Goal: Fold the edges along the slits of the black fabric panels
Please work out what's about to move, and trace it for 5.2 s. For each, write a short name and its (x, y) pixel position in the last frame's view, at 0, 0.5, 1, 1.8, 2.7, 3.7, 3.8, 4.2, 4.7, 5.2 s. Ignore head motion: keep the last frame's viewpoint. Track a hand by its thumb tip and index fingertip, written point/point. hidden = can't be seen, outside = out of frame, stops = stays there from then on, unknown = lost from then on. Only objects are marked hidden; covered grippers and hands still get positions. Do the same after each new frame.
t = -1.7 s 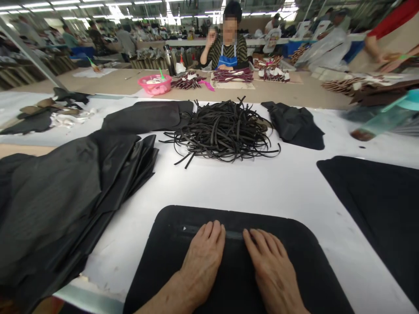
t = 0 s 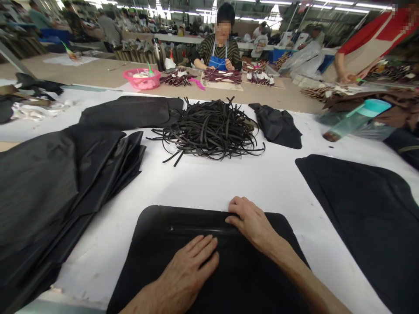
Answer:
black fabric panel with slit: (216, 269) (220, 279) (220, 274) (218, 269) (215, 270) (214, 271) (214, 270) (221, 267) (217, 270) (211, 267)
left hand: (199, 270)/(223, 257) (223, 251)/(237, 239) (235, 242)/(242, 246) (187, 231)/(195, 233) (203, 240)/(208, 237) (190, 246)/(205, 238) (184, 245)/(199, 238) (163, 247)/(185, 239) (157, 247)/(181, 235) (152, 250)/(176, 234)
right hand: (230, 214)/(232, 219) (246, 209)/(245, 217) (263, 215)/(255, 211) (248, 242)/(240, 247) (220, 240)/(216, 236) (246, 246)/(236, 238) (254, 247)/(243, 239) (279, 251)/(264, 240) (277, 254)/(260, 235) (241, 249)/(228, 239)

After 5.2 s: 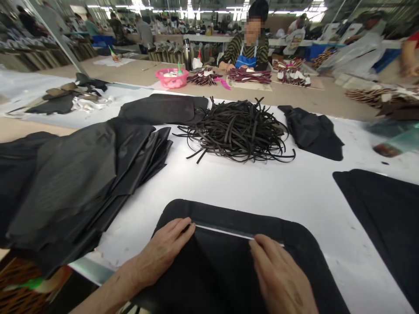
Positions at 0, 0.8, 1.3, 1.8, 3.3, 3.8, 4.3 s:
left hand: (174, 239)/(197, 228) (166, 237)/(185, 228) (174, 229)/(187, 222) (191, 225)/(200, 224) (197, 216)/(199, 220) (197, 214)/(200, 219) (196, 212)/(199, 215)
right hand: (264, 258)/(249, 244) (203, 244)/(192, 231) (209, 245)/(200, 234) (215, 229)/(209, 228) (262, 232)/(258, 235) (261, 229)/(259, 237) (262, 228)/(260, 236)

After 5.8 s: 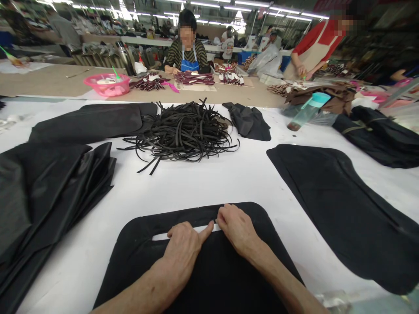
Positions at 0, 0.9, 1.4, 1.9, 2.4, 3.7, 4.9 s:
left hand: (188, 240)/(213, 223) (147, 241)/(163, 225) (195, 244)/(209, 227) (198, 242)/(209, 227) (211, 238)/(222, 222) (171, 258)/(180, 236) (164, 274)/(160, 249)
right hand: (221, 216)/(221, 223) (219, 218)/(219, 225) (226, 222)/(221, 219) (235, 218)/(235, 224) (237, 217)/(236, 218) (241, 217)/(243, 223) (157, 232)/(158, 233)

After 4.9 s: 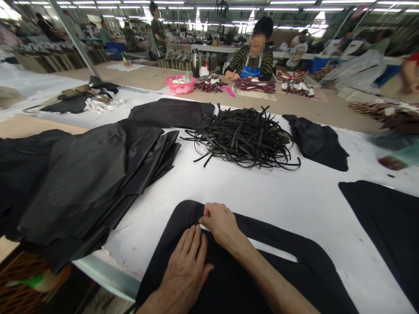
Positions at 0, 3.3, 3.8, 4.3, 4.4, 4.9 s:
black fabric panel with slit: (79, 179) (57, 182) (33, 194) (159, 258) (180, 258) (229, 269)
left hand: (206, 259)/(206, 236) (124, 170)/(115, 169) (103, 159)/(96, 158) (199, 258)/(210, 246) (217, 274)/(226, 261) (188, 212)/(177, 188)

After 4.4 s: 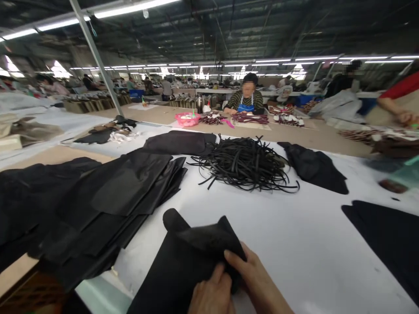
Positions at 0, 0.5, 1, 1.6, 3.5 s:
black fabric panel with slit: (187, 266) (225, 264) (231, 271) (247, 279) (250, 282)
left hand: (223, 303)/(232, 289) (193, 228)/(183, 207) (214, 229)/(219, 234) (229, 238)/(232, 245) (182, 218)/(185, 226)
right hand: (226, 248)/(219, 241) (261, 249)/(251, 245) (256, 240)/(258, 231) (270, 259)/(260, 267) (350, 265)/(359, 289)

